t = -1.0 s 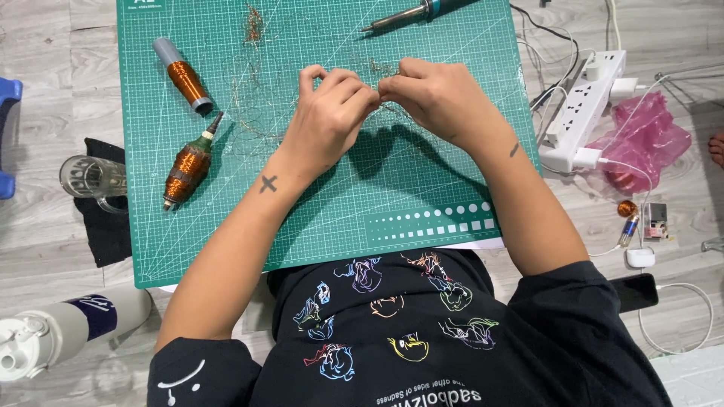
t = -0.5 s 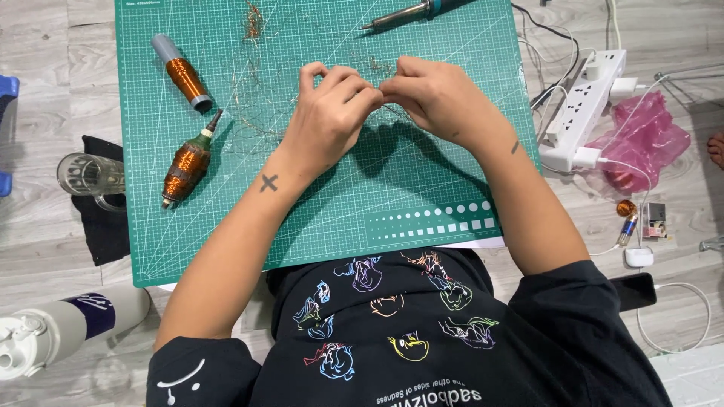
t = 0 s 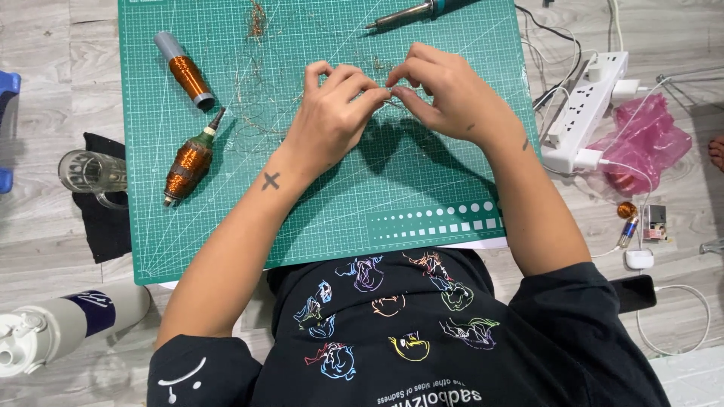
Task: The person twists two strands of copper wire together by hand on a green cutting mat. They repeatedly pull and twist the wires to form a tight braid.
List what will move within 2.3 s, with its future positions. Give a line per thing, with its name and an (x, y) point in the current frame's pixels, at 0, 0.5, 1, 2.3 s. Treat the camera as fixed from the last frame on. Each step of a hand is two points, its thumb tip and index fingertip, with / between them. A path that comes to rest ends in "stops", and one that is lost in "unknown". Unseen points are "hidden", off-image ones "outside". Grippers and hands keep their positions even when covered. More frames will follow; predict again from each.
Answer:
left hand: (382, 96)/(384, 96) (378, 95)/(379, 99) (376, 96)/(373, 102) (369, 83)/(372, 90)

